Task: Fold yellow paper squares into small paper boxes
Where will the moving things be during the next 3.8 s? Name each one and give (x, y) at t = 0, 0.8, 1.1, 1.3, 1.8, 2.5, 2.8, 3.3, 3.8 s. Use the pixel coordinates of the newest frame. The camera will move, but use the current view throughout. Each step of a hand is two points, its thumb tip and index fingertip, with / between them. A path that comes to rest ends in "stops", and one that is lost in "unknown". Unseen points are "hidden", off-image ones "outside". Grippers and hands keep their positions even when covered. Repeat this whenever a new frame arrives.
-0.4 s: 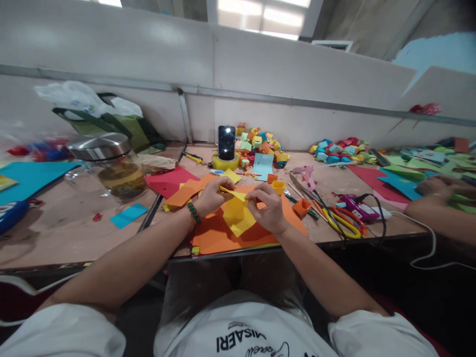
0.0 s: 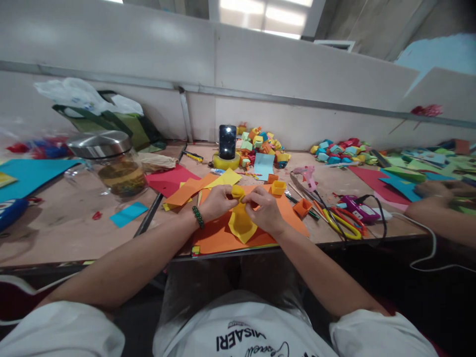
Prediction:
partly folded yellow paper: (241, 216) (240, 217) (241, 215) (240, 215) (237, 209) (236, 213) (240, 224) stops
left hand: (234, 201)/(239, 203) (238, 203)/(239, 205) (237, 202)/(238, 204) (239, 197)/(237, 202) (240, 193)/(242, 191) (240, 194)/(236, 200) (239, 204)/(231, 209) (238, 209)/(231, 212) (236, 207)/(232, 213)
right hand: (248, 203)/(242, 203) (247, 204)/(246, 199) (246, 202)/(248, 205) (242, 199)/(247, 201) (245, 195)/(245, 192) (243, 194)/(246, 198) (240, 201)/(244, 203) (242, 205)/(244, 206) (241, 204)/(245, 208)

